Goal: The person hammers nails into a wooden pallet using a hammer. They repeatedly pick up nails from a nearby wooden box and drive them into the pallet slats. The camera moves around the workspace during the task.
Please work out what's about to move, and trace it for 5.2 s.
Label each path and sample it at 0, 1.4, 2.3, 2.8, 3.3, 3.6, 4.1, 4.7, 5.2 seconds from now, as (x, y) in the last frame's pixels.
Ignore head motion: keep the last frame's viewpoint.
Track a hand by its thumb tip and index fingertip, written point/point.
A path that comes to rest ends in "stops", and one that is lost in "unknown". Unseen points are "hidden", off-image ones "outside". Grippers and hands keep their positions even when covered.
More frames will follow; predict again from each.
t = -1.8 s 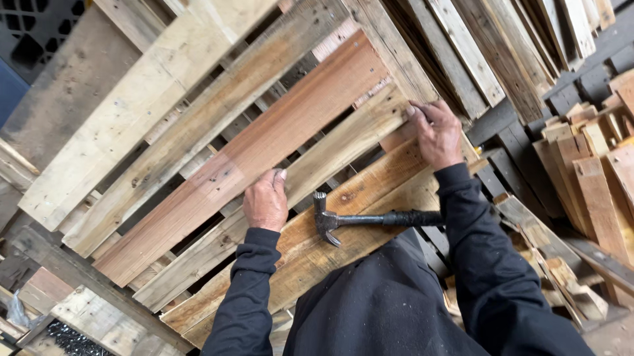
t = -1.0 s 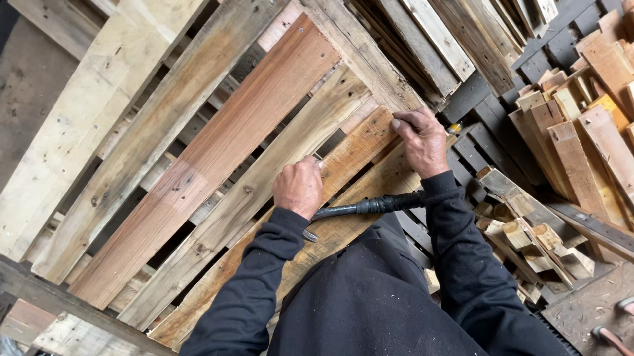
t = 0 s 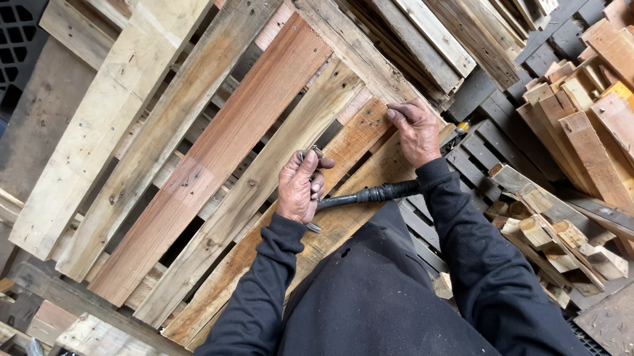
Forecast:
claw hammer with black grip: (357, 198) (436, 172) (423, 160) (494, 139) (606, 107) (424, 163) (429, 154) (423, 153) (452, 153)
handful of nails: (311, 158) (368, 109) (374, 114) (346, 97) (355, 93) (349, 91) (348, 96) (356, 98) (370, 101)
orange-brown wooden slat: (277, 213) (266, 226) stops
left hand: (310, 153)/(318, 158) (384, 109)/(378, 102) (390, 114)/(390, 105) (354, 96)/(357, 94) (359, 88)/(358, 86) (353, 92)/(356, 86) (357, 90)/(358, 89) (370, 96)/(371, 92) (381, 102)/(379, 94)
right hand: (390, 115)/(389, 109) (420, 217)/(425, 212) (422, 214)/(429, 212) (468, 220)/(455, 214) (533, 204)/(517, 192) (447, 195)/(448, 190) (425, 195)/(431, 199) (417, 205)/(417, 209) (432, 207)/(428, 201)

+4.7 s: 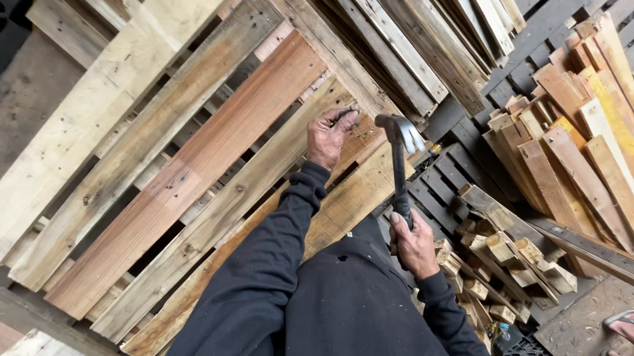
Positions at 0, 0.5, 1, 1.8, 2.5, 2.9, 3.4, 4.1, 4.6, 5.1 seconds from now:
claw hammer with black grip: (399, 170) (424, 170) (578, 212) (510, 106) (414, 167) (384, 140) (379, 146) (379, 144) (385, 148) (392, 133)
handful of nails: (342, 116) (354, 120) hidden hidden (314, 122) (304, 111) (304, 104) (305, 94) (330, 95) (328, 100)
left hand: (354, 115)/(356, 112) (364, 121)/(363, 114) (342, 117)/(339, 104) (332, 123)/(331, 116) (313, 115)/(326, 118) (305, 111)/(314, 105) (316, 104)/(317, 105) (321, 91)/(316, 81) (340, 97)/(338, 90) (341, 99)/(336, 86)
right hand: (393, 217)/(393, 221) (408, 217)/(403, 212) (469, 250)/(456, 214) (477, 177)/(464, 174) (403, 200)/(402, 202) (385, 180)/(390, 185) (380, 187)/(379, 190) (382, 188)/(380, 188) (385, 190)/(386, 194) (392, 182)/(390, 187)

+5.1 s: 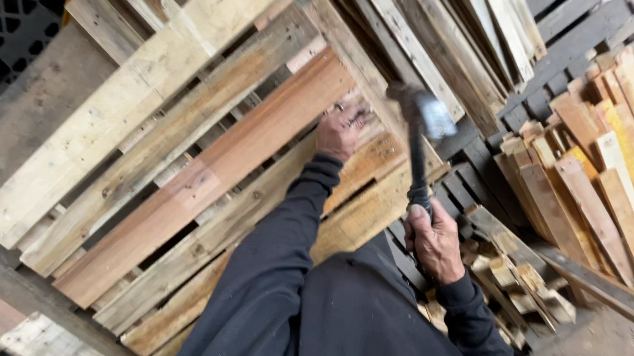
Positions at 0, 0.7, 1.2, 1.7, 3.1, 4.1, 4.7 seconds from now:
claw hammer with black grip: (417, 158) (377, 181) (388, 175) (410, 151) (390, 159) (391, 164) (414, 155)
handful of nails: (355, 118) hidden hidden hidden (328, 135) (338, 111) (353, 102)
left hand: (368, 118)/(365, 105) (354, 153)/(318, 119) (351, 152)/(329, 116) (323, 133)/(321, 122) (315, 114)/(323, 117) (341, 108)/(348, 106) (356, 108)/(355, 99)
right hand: (414, 208)/(409, 211) (381, 220)/(386, 227) (393, 220)/(390, 223) (411, 190)/(409, 194) (397, 197)/(395, 198) (397, 205)/(395, 211) (407, 201)/(401, 201)

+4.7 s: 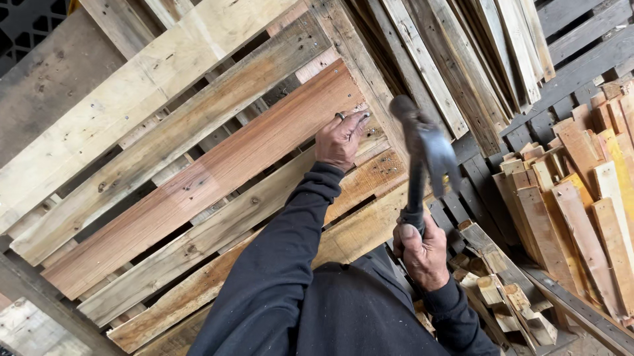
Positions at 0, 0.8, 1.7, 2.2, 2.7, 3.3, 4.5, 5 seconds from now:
claw hammer with black grip: (417, 178) (518, 197) (550, 114) (444, 204) (453, 272) (403, 269) (409, 264) (514, 311)
handful of nails: (361, 117) hidden hidden hidden (360, 213) (357, 235) (392, 202) hidden
left hand: (363, 123)/(363, 114) (331, 109)/(332, 114) (327, 106)/(333, 113) (308, 103)/(323, 114) (361, 198)/(371, 189) (362, 220)/(363, 220) (399, 201)/(398, 196) (395, 200)/(396, 189)
right hand: (405, 224)/(399, 222) (491, 220)/(468, 196) (480, 209)/(463, 197) (433, 250)/(424, 255) (423, 302)/(411, 296) (390, 292)/(383, 297) (404, 300)/(394, 301) (460, 329)/(445, 317)

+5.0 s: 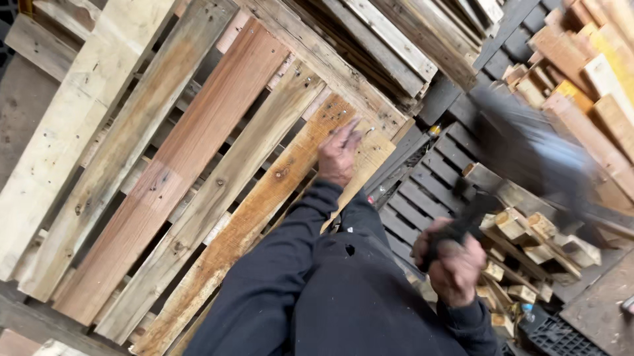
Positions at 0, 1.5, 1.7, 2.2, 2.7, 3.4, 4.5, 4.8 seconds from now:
claw hammer with black grip: (490, 198) (516, 200) (401, 171) (404, 173) (411, 167) (436, 169) (407, 148) (411, 152)
handful of nails: hidden hidden (333, 156) (328, 173) (346, 187) (357, 139) (312, 156) (308, 153)
left hand: (358, 137)/(357, 127) (323, 130)/(332, 133) (324, 144)/(334, 135) (322, 161)/(326, 159) (337, 169)/(347, 161) (365, 133)/(362, 126) (311, 145)/(307, 145) (309, 148)/(305, 145)
right hand: (441, 233)/(428, 228) (440, 222)/(435, 221) (404, 206)/(399, 216) (413, 210)/(410, 218) (425, 200)/(426, 207) (435, 209)/(433, 208) (436, 181)/(439, 186) outside

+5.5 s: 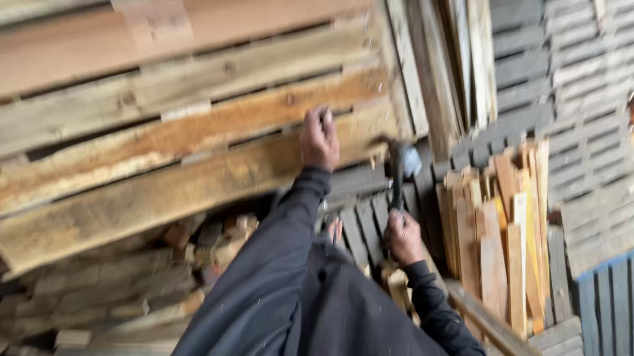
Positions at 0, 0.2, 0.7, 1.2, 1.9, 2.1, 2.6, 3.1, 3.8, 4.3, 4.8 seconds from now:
claw hammer with black grip: (397, 186) (437, 166) (387, 148) (201, 58) outside (93, 10) outside outside (46, 54) (62, 42) outside
handful of nails: hidden hidden hidden (94, 125) outside outside outside outside hidden hidden hidden
left hand: (326, 117)/(324, 110) (334, 119)/(336, 115) (340, 99)/(341, 100) (64, 113)/(73, 102) outside outside outside outside outside outside outside
right hand: (398, 209)/(394, 223) (422, 211)/(412, 221) (375, 182)/(368, 197) (234, 92)/(251, 109) (146, 39)/(176, 57) (101, 54)/(131, 67) outside/(13, 24) outside (66, 83)/(91, 92) (81, 75)/(100, 82) outside/(5, 24)

